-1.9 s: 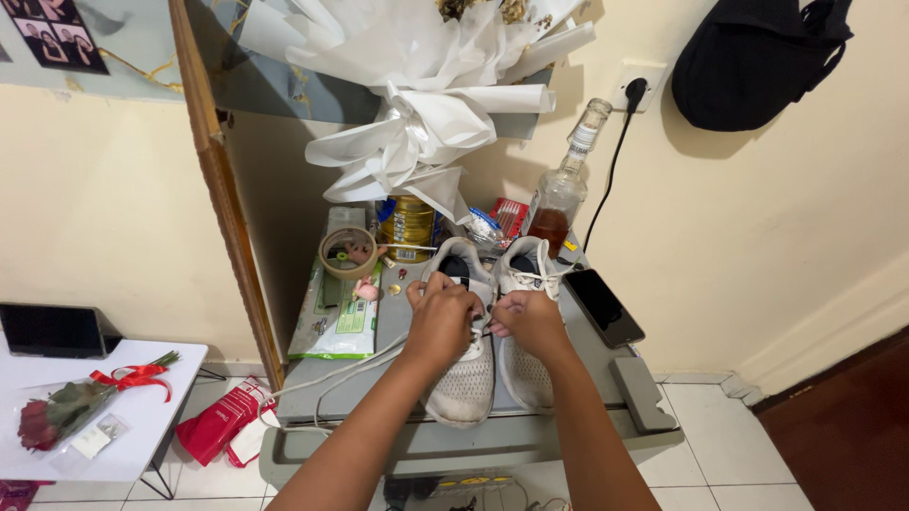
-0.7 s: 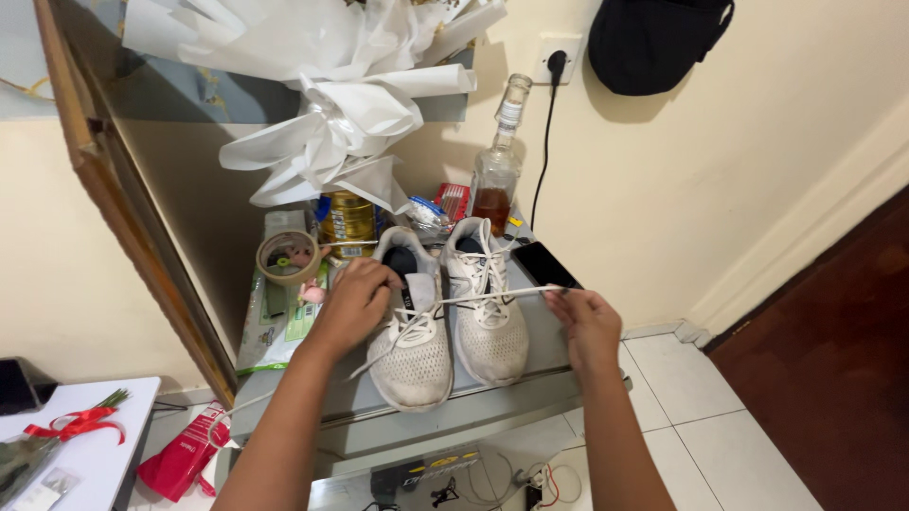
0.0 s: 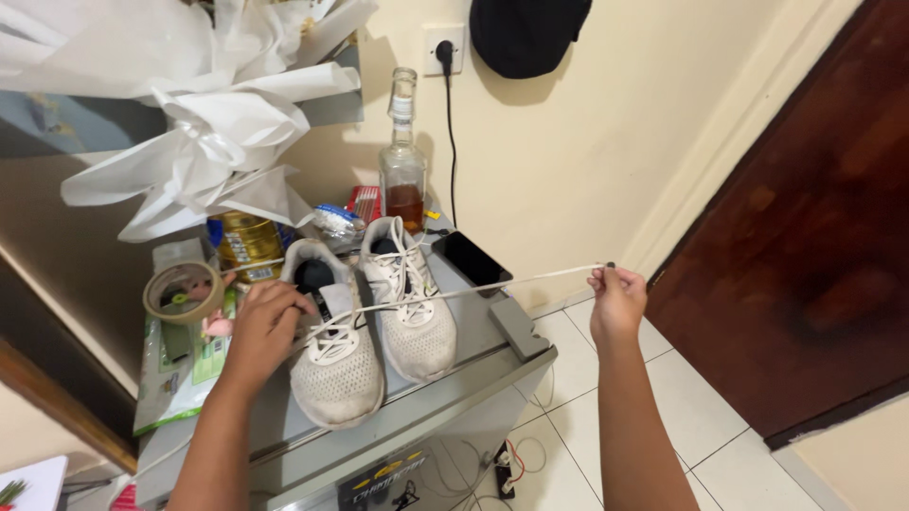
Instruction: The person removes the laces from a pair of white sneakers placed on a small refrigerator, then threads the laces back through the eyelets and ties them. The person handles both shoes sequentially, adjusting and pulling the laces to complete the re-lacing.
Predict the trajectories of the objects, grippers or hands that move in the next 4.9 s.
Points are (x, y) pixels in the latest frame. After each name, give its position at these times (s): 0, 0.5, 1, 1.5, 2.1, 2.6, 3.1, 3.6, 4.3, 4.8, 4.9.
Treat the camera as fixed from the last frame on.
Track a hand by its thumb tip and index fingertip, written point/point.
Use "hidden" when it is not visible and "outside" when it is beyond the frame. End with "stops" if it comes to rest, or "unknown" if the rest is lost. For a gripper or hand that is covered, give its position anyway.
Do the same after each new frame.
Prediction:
white shoelace: (398, 304) (421, 300) (431, 304) (361, 312) (328, 337) (321, 340) (324, 340) (325, 341) (312, 342) stops
left hand: (291, 312)/(305, 312) (292, 335)/(305, 322) (301, 334)/(306, 322) (313, 300)/(312, 278) (319, 284)/(325, 279) (321, 284)/(328, 279) (321, 285)/(322, 275) (298, 315)/(298, 312) (267, 313)/(285, 296) (269, 309)/(279, 290) (268, 309)/(267, 292)
right hand: (609, 269)/(614, 270) (661, 270)/(665, 274) (690, 276)/(692, 281) (513, 242)/(516, 238) (350, 308)/(348, 300) (334, 308)/(331, 304) (331, 323)/(331, 314) (332, 322)/(329, 311) (315, 314)/(309, 306) (301, 306)/(292, 302) (300, 307)/(294, 303)

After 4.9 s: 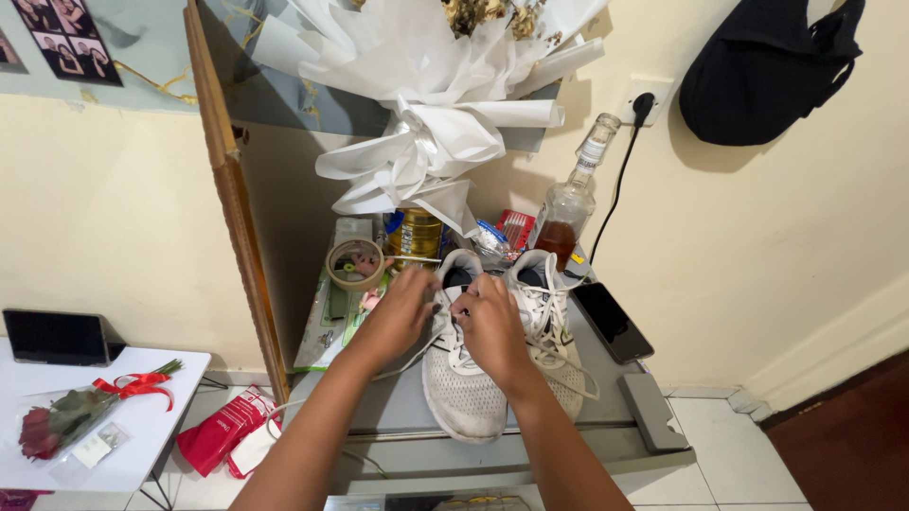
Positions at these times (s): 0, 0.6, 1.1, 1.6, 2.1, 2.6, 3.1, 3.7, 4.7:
white shoelace: (454, 349) (464, 347) (441, 327) (415, 328) (391, 333) (378, 340) (375, 341) (399, 372) (416, 356)
left hand: (432, 309)/(436, 293) (425, 315)/(421, 311) (335, 335)/(329, 335) (273, 373)/(272, 377) (159, 402)/(163, 406) (40, 449)/(48, 456) outside (215, 415)/(206, 403) (352, 474)/(359, 465)
right hand: (457, 316)/(454, 310) (479, 295)/(473, 282) (483, 297)/(478, 291) (481, 295)/(478, 290) (482, 295)/(478, 288) (482, 291)/(480, 286) (480, 291)/(479, 284) (479, 305)/(478, 291) (477, 311)/(475, 297)

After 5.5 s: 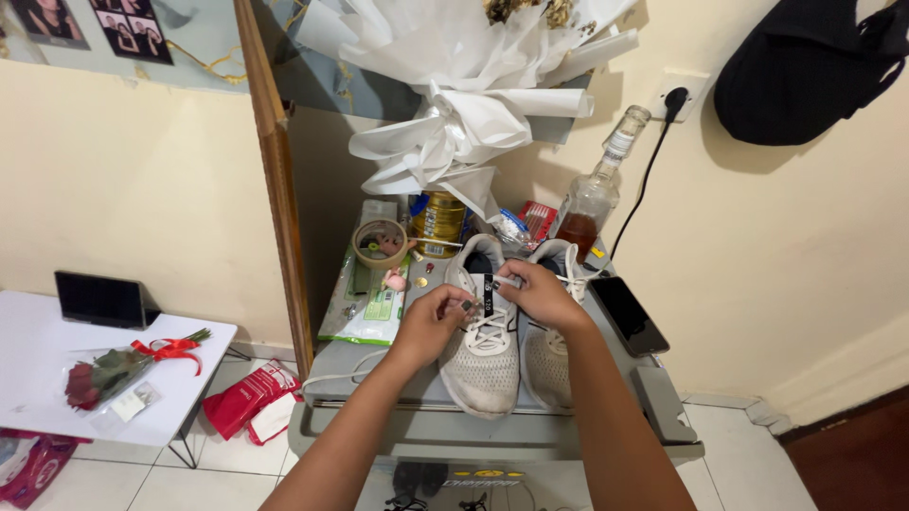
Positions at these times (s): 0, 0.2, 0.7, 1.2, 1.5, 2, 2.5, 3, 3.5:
white shoelace: (483, 334) (486, 333) (492, 334) (493, 332) (497, 329) (499, 328) (500, 329) (504, 329) (495, 330)
left hand: (464, 311)/(470, 303) (470, 311)/(470, 301) (475, 303)/(476, 298) (472, 303)/(483, 291) (474, 311)/(483, 300) (479, 309)/(484, 300) (490, 310)/(488, 304) (503, 301)/(506, 292) (500, 298)/(502, 293)
right hand: (500, 293)/(502, 282) (503, 292)/(501, 282) (502, 291)/(499, 280) (503, 293)/(499, 284) (504, 292)/(501, 281) (500, 292)/(498, 279) (514, 304)/(513, 292) (523, 298)/(522, 292) (518, 286)/(525, 294)

